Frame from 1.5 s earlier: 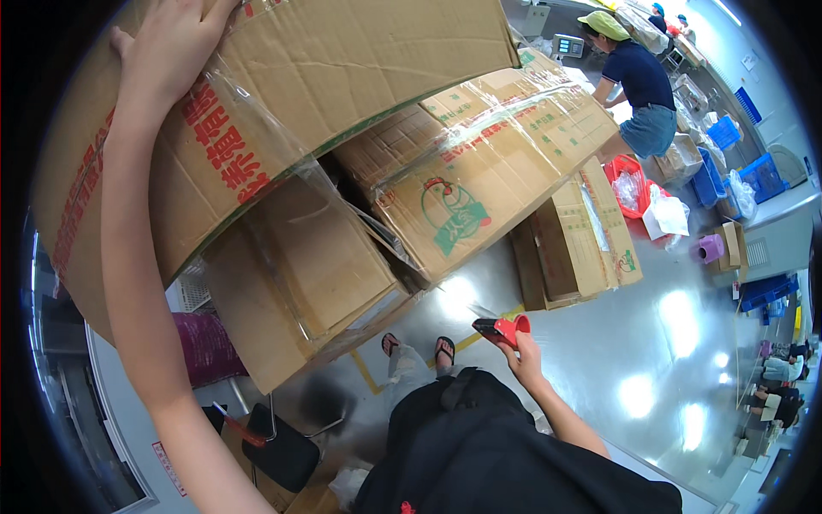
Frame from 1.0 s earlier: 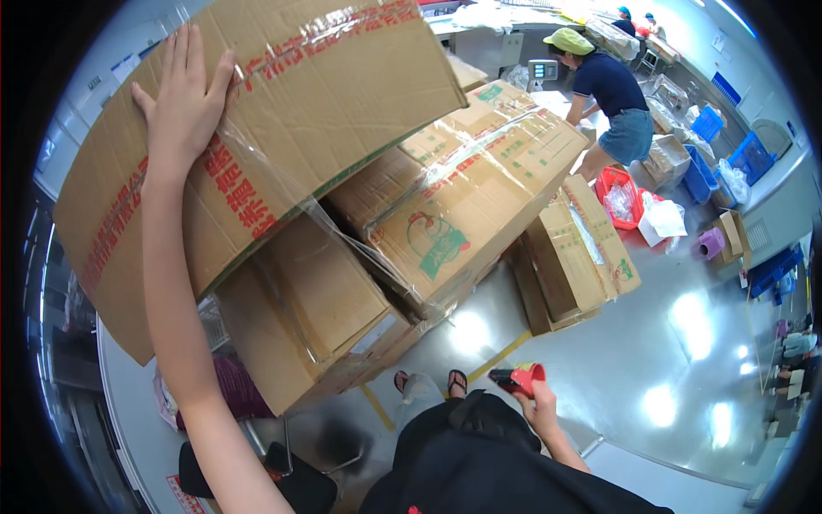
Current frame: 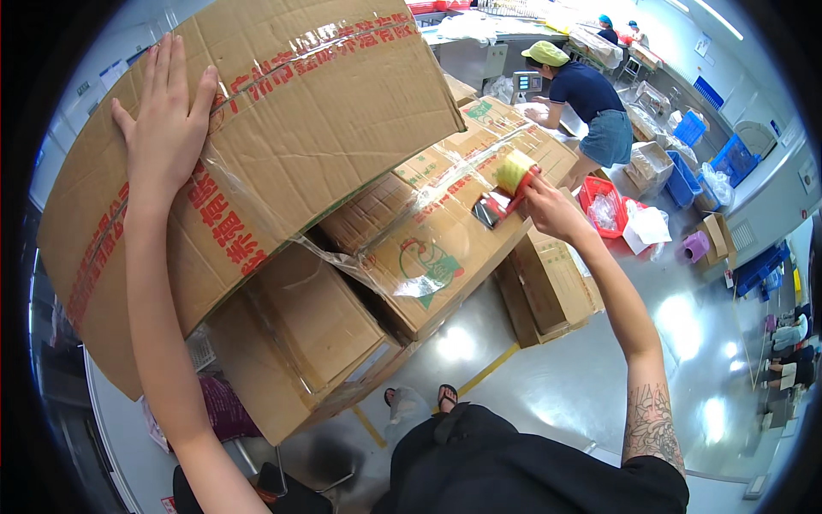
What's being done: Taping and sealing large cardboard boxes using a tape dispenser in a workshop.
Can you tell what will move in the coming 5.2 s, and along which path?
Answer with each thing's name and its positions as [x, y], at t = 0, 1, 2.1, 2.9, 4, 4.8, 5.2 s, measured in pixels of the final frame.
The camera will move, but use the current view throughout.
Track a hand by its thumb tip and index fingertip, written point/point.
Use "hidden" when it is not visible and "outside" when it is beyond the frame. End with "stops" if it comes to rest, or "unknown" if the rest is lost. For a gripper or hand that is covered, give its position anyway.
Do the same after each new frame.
large cardboard box with red and green print: hidden [235, 162] [209, 198] [239, 192] [248, 209] [240, 179] [240, 179]
right hand: [538, 209]/[521, 189] [404, 166]/[416, 118] [374, 73]/[387, 54] [369, 66]/[387, 40] [394, 58]/[382, 75] [558, 204]/[554, 196] [505, 230]/[510, 188]

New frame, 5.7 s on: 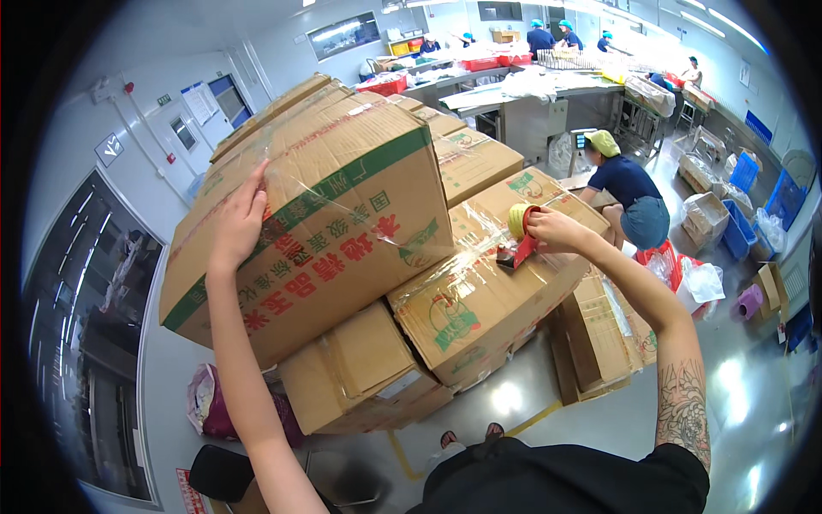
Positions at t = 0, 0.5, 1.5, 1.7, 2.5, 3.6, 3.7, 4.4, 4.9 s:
red tape dispenser with tape roll: [519, 238] [591, 336] outside outside [429, 488] [415, 450] [419, 450] [439, 417] [473, 454]
strip of clear packing tape: hidden hidden [331, 366] [342, 405] [359, 345] [388, 303] [384, 300] [366, 306] [329, 333]
left hand: [261, 191]/[265, 162] [262, 189]/[264, 166] [266, 174]/[278, 162] [261, 191]/[275, 173] [302, 225]/[273, 174] [274, 299]/[251, 267] [220, 326]/[193, 315] [382, 368]/[379, 343] [430, 435]/[438, 418]
right hand: [537, 251]/[531, 233] [622, 353]/[629, 343] outside outside [452, 471]/[449, 471] [452, 449]/[449, 452] [454, 452]/[453, 452] [479, 436]/[486, 428] [474, 480]/[483, 473]

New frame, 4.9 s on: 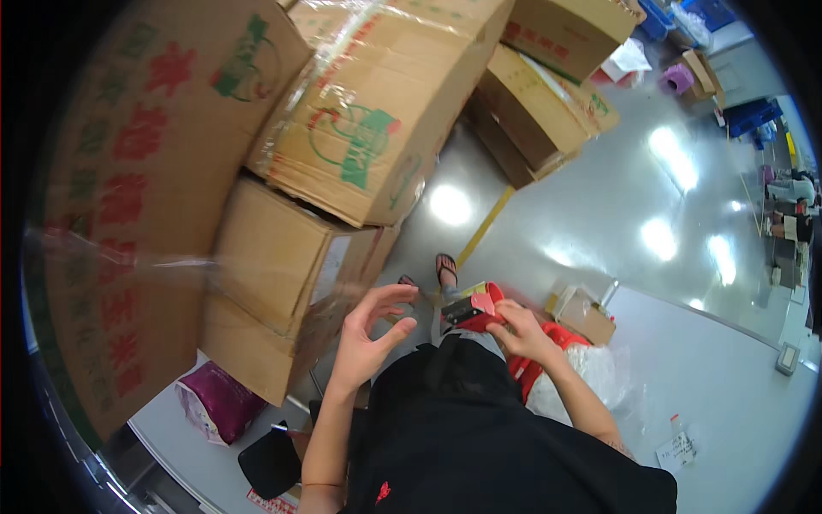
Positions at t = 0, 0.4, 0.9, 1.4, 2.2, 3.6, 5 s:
red tape dispenser with tape roll: [475, 308] [503, 298] [526, 303] [591, 207] [518, 313] [661, 45] outside
strip of clear packing tape: [218, 266] [232, 289] [228, 242] [224, 239] [241, 277] [234, 229] [218, 264]
left hand: [410, 318]/[406, 287] [410, 290]/[414, 280] [426, 276]/[427, 270] [396, 233]/[409, 223] [418, 291]/[419, 272] [391, 289]/[383, 258] [351, 294]/[352, 292]
right hand: [488, 330]/[492, 317] [507, 307]/[509, 299] [535, 314]/[537, 309] [592, 220]/[591, 209] [524, 327]/[524, 322] [645, 54]/[636, 37] [508, 56]/[490, 48]

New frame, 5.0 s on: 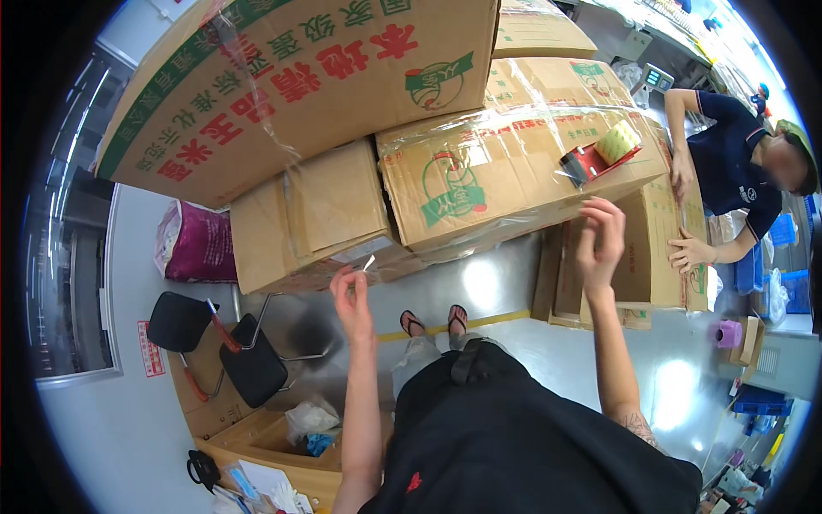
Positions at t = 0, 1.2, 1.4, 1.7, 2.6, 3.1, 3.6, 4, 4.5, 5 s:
large cardboard box with red and green print: [302, 84] [302, 84] [302, 84] [302, 84] [299, 55] [256, 65] [268, 28] [271, 32] [294, 32] [297, 34]
strip of clear packing tape: [295, 167] [322, 169] [330, 156] [332, 142] [343, 16] stops
left hand: [359, 276]/[361, 275] [389, 336]/[391, 322] [387, 331]/[387, 313] [404, 348]/[407, 339] [171, 174]/[184, 154] [98, 198]/[118, 167] [89, 155]/[120, 129] [97, 152]/[123, 135] [121, 131]/[139, 111] [119, 134]/[134, 111]
right hand: [594, 225]/[587, 211] [492, 115]/[506, 97] [492, 46]/[528, 35] [476, 103]/[509, 90] [516, 31]/[494, 27] outside outside outside outside outside

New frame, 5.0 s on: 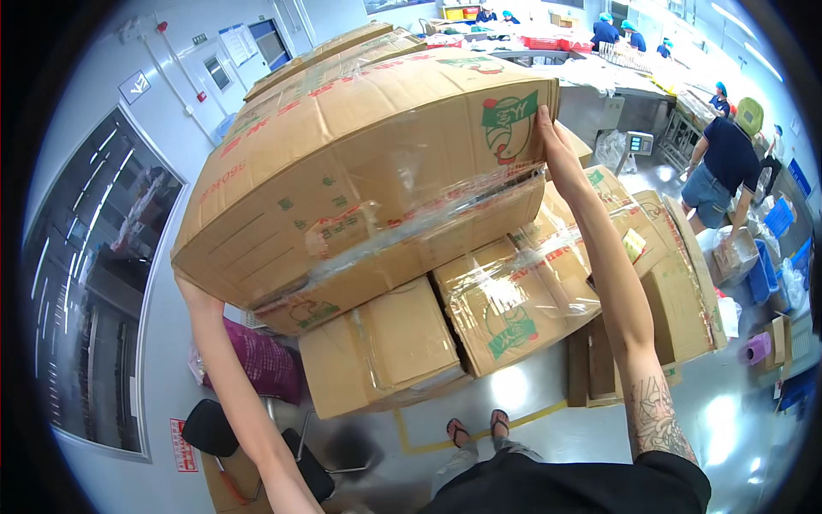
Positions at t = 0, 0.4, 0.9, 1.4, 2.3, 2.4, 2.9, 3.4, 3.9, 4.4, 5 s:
large cardboard box with red and green print: [366, 186] [381, 199] stops
strip of clear packing tape: [405, 173] [405, 173] [432, 171] [450, 177] [424, 77] [420, 70] [383, 213] [398, 233] [402, 248] [406, 244] [421, 264]
left hand: [183, 247]/[196, 227] [147, 250]/[160, 230] [259, 166]/[257, 164] [294, 181]/[277, 145] [381, 77]/[350, 77] [324, 60]/[319, 66] [307, 118]/[311, 109] [322, 131]/[334, 118] [400, 163]/[355, 116] [404, 187]/[362, 108] [402, 217]/[371, 128]
right hand: [546, 115]/[527, 117] [545, 141]/[556, 139] [465, 220]/[470, 219] [536, 240]/[521, 253] [488, 58]/[472, 125] [541, 60]/[498, 119] [448, 366]/[433, 369] [456, 380]/[429, 369] [440, 325]/[438, 328] [421, 278]/[427, 286] [436, 294]/[438, 299]

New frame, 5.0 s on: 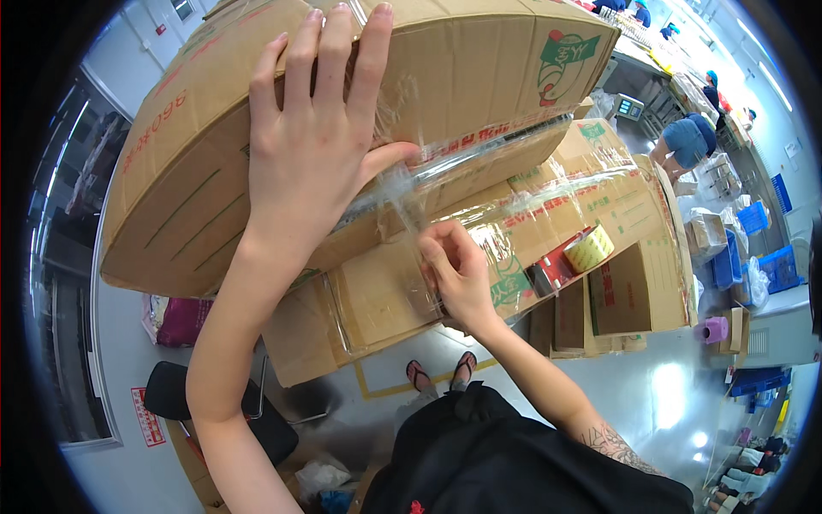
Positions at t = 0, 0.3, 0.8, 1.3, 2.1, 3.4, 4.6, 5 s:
red tape dispenser with tape roll: [572, 260] [572, 260] [572, 260] [572, 260] [568, 259] [561, 260] [586, 254] [627, 304]
left hand: [393, 138]/[376, 8] [386, 156]/[372, 24] [408, 182]/[397, 79] [419, 182]/[415, 97] [550, 260]/[531, 268] [531, 258]/[505, 274] [569, 256]/[564, 274] [599, 319]/[588, 332]
right hand: [422, 239]/[423, 246] [408, 219]/[414, 231] [482, 281]/[478, 253] [583, 268]/[573, 214] [586, 242]/[573, 219] [586, 240]/[572, 217] [568, 276]/[589, 250] [595, 312]/[612, 303]

